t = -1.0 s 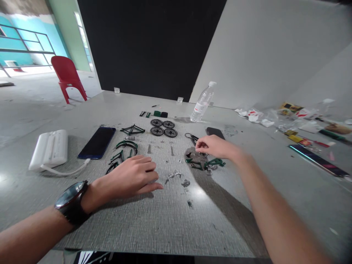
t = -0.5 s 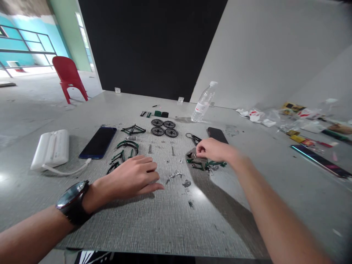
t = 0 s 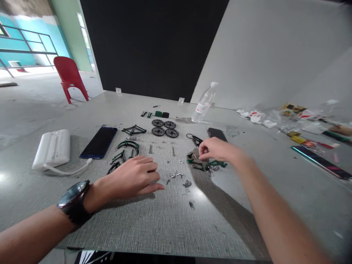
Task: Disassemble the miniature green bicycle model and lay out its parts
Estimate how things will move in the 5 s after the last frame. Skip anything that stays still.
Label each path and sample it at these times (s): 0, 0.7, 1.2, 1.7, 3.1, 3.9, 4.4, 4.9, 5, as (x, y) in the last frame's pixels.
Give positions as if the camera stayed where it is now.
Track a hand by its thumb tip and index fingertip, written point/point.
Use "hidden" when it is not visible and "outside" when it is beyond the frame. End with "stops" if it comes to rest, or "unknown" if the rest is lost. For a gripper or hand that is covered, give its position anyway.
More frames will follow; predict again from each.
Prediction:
left hand: (164, 186)/(153, 183) (164, 187)/(152, 183) (164, 187)/(153, 183) (164, 187)/(152, 183) (163, 187)/(152, 182) (163, 188)/(152, 182) (163, 187)/(151, 182) (173, 181)/(171, 171) (177, 174)/(175, 167)
right hand: (202, 159)/(203, 158) (199, 151)/(205, 153) (190, 145)/(188, 145) (181, 150)/(181, 153) (176, 149)/(179, 150) (175, 149)/(178, 150) (176, 148)/(179, 149) (188, 138)/(187, 140) (191, 135)/(191, 138)

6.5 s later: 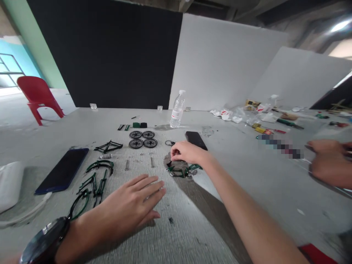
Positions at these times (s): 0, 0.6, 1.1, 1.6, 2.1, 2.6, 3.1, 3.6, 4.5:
small green bicycle part: (194, 168) (194, 168) (193, 168) (193, 168) (190, 168) hidden hidden hidden (175, 175)
left hand: (159, 215)/(166, 193) (162, 219)/(165, 192) (158, 215)/(164, 194) (158, 215)/(164, 195) (158, 215)/(163, 195) (157, 216)/(163, 196) (156, 215)/(162, 195) (157, 215)/(162, 195) (157, 213)/(158, 198)
right hand: (172, 159)/(174, 161) (185, 170)/(183, 169) (183, 175)/(180, 174) (186, 173)/(183, 169) (189, 173)/(187, 174) (185, 176)/(179, 175) (186, 177)/(178, 175) (176, 168)/(169, 165) (136, 166)/(132, 169)

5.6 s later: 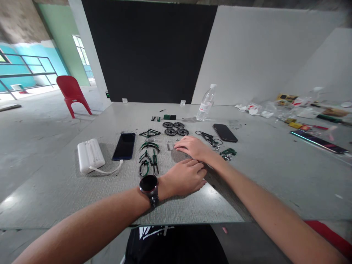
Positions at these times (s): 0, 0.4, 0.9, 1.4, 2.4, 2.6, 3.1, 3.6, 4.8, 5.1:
right hand: (177, 149)/(172, 149) (175, 148)/(171, 148) (176, 149)/(171, 146) (175, 148)/(171, 146) (205, 129)/(207, 134) (211, 126)/(217, 133) (214, 127)/(218, 136) (218, 144)/(220, 145) (219, 152)/(220, 151) (218, 146)/(222, 148)

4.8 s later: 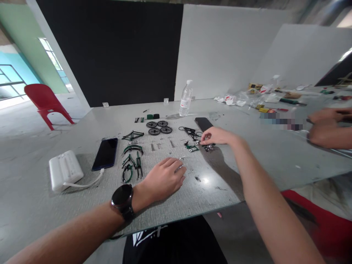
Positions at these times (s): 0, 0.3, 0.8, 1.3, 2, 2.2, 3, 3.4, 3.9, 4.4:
left hand: (185, 176)/(185, 172) (182, 175)/(183, 169) (186, 186)/(180, 186) stops
right hand: (200, 144)/(202, 143) (198, 138)/(202, 139) (186, 129)/(191, 134) (194, 125)/(193, 129) (196, 137)/(197, 139) (201, 132)/(199, 133) (197, 135)/(190, 135) (197, 133)/(194, 135) (192, 134)/(193, 137) (193, 134)/(194, 137)

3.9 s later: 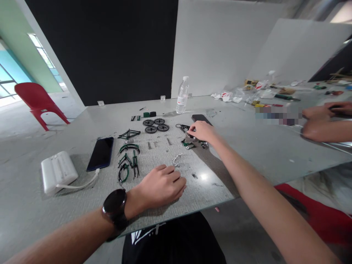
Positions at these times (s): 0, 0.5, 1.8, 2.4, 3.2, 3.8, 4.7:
tiny silver screw: hidden hidden (188, 132) (180, 128) (163, 143) (163, 143) hidden
right hand: (189, 132)/(190, 134) (190, 131)/(191, 134) (189, 131)/(190, 132) (181, 128)/(180, 128) (165, 142)/(162, 145) (164, 140)/(162, 143) (178, 133)/(178, 135)

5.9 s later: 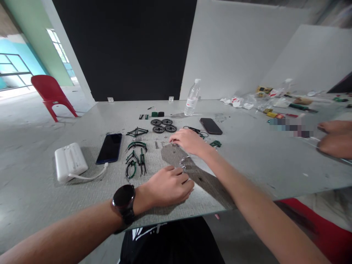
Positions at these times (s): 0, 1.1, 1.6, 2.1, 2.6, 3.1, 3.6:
right hand: (173, 141)/(169, 144) (176, 136)/(172, 139) (172, 143)/(170, 146) (177, 136)/(174, 138) (208, 120)/(211, 123) (204, 128)/(207, 130) (203, 144)/(204, 141)

